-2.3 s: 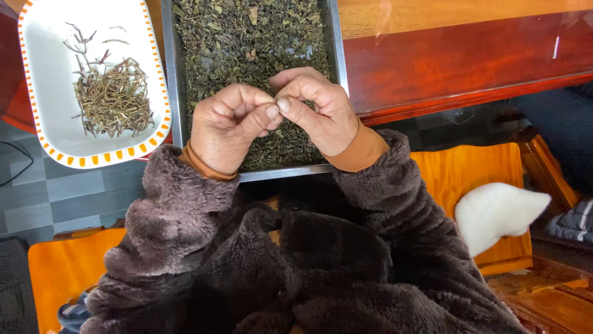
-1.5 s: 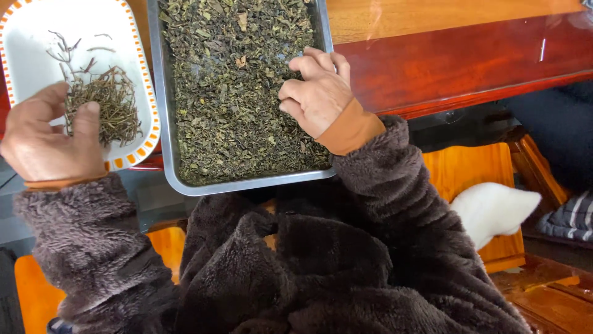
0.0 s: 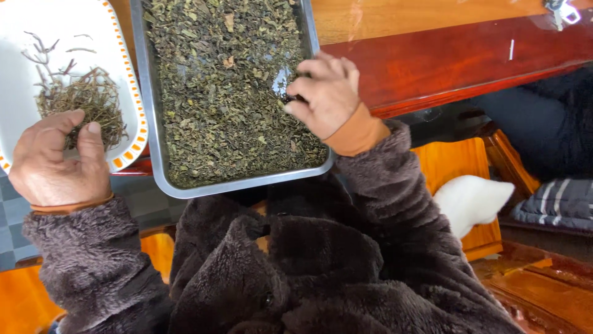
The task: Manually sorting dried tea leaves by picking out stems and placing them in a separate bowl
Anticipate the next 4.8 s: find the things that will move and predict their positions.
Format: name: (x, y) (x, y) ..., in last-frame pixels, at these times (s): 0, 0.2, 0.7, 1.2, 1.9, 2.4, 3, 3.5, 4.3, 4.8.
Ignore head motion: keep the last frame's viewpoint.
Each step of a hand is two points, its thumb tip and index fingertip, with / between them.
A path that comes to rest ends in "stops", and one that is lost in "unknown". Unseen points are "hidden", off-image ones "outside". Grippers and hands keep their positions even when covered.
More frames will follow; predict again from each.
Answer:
left hand: (92, 124)/(79, 116) (86, 126)/(80, 115) (89, 125)/(86, 117) (89, 124)/(86, 117) (89, 125)/(86, 118) (84, 123)/(76, 116) (125, 119)/(125, 120) (167, 116)/(168, 113) (194, 119)/(197, 117) (219, 120)/(220, 115)
right hand: (284, 104)/(291, 99) (270, 119)/(268, 90) (285, 99)/(279, 97) (265, 116)/(261, 96) (290, 73)/(282, 72) (285, 69)/(288, 75) (280, 89)/(279, 98) (281, 83)/(280, 91) (274, 93)/(271, 101) (271, 81)/(275, 89)

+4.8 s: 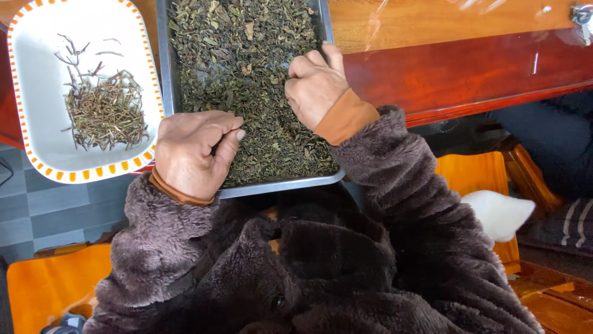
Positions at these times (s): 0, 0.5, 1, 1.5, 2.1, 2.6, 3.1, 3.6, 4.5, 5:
small dried tea stem: hidden (288, 98) (270, 132) (241, 124) (214, 119) hidden hidden hidden hidden hidden
left hand: (241, 128)/(242, 124) (239, 129)/(241, 125) (266, 133)/(268, 134) (238, 116)/(234, 126) (202, 121)/(212, 123) (108, 115)/(97, 91) (131, 118)/(127, 101) (136, 119)/(131, 103) (140, 123)/(136, 106) (137, 123)/(137, 107)
right hand: (291, 91)/(295, 98) (292, 93)/(297, 101) (267, 128)/(269, 135) (267, 108)/(265, 109) (296, 91)/(295, 94) (292, 97)/(277, 88) (299, 102)/(289, 105) (294, 68)/(291, 75) (291, 87)/(293, 98) (283, 106)/(284, 116)

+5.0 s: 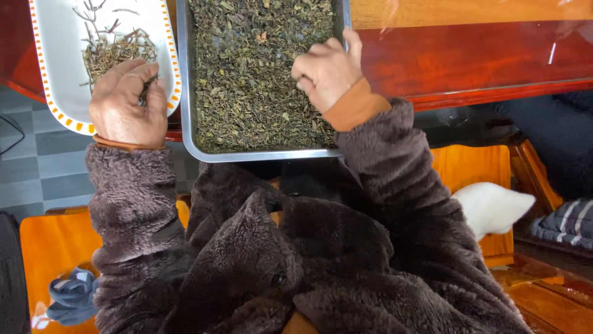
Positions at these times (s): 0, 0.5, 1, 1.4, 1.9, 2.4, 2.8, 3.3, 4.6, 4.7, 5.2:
left hand: (155, 83)/(156, 66) (155, 81)/(155, 68) (188, 85)/(191, 95) (242, 99)/(245, 89) (256, 97)/(261, 91) (256, 93)/(266, 91) (250, 88)/(251, 80) (269, 99)/(268, 93) (113, 48)/(109, 67) (107, 67)/(92, 51) (141, 107)/(138, 108)
right hand: (297, 78)/(298, 87) (302, 63)/(307, 73) (285, 101)/(285, 101) (294, 89)/(291, 93) (285, 93)/(285, 92) (286, 90)/(280, 90) (291, 92)/(286, 88) (282, 102)/(282, 94) (271, 99)/(262, 95) (265, 103)/(266, 108) (272, 105)/(282, 112)

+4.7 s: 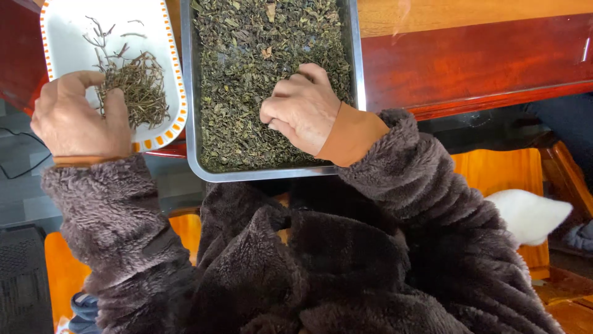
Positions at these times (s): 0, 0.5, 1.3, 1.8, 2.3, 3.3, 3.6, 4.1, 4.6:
left hand: (114, 93)/(99, 78) (144, 132)/(142, 133) (145, 163)/(142, 144) (196, 185)/(211, 195) (204, 159)/(223, 174) (196, 170)/(212, 185) (198, 180)/(215, 192) (197, 205)/(198, 197) (293, 189)/(290, 184)
right hand: (269, 121)/(270, 127) (277, 122)/(287, 129) (322, 112)/(327, 116) (330, 100)/(335, 104) (330, 99)/(336, 100) (325, 104)/(334, 103) (333, 101)/(336, 108) (334, 102)/(336, 109) (328, 108)/(329, 111)

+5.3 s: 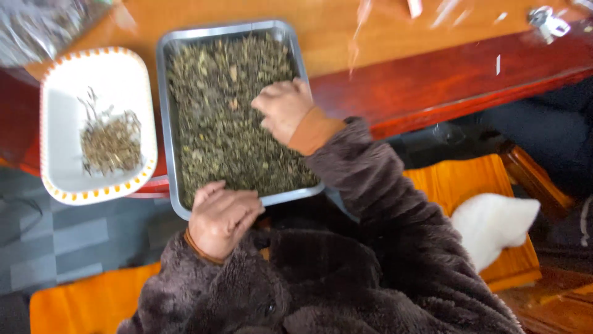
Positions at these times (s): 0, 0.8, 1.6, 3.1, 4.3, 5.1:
right hand: (264, 121)/(258, 112) (269, 137)/(255, 133) (269, 136)/(261, 136) (276, 115)/(264, 117) (266, 112)/(261, 108) (274, 106)/(270, 108)

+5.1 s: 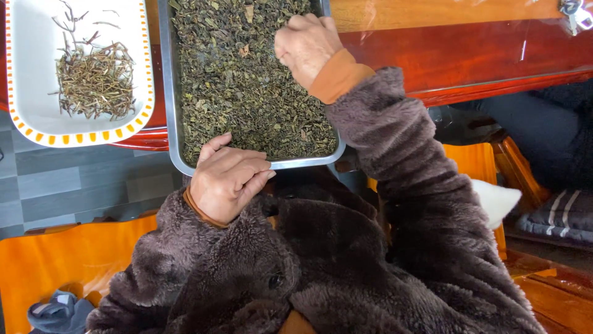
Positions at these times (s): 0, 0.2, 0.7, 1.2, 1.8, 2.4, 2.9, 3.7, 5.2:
thin greenish tea stem: hidden hidden hidden hidden (262, 99) (255, 105) (236, 109) (216, 145) (248, 140)
left hand: (271, 170)/(268, 169) (269, 170)/(266, 169) (267, 170)/(265, 170) (268, 170)/(264, 170) (259, 124)/(247, 106) (246, 104)/(249, 114) (226, 105)/(228, 117) (214, 147)/(211, 150) (249, 141)/(242, 144)
right hand: (288, 57)/(283, 59) (276, 60)/(278, 62) (288, 73)/(286, 74) (287, 57)/(291, 67) (266, 99)/(264, 89) (269, 106)/(265, 101) (283, 93)/(276, 97) (254, 101)/(256, 107) (245, 133)/(250, 135)

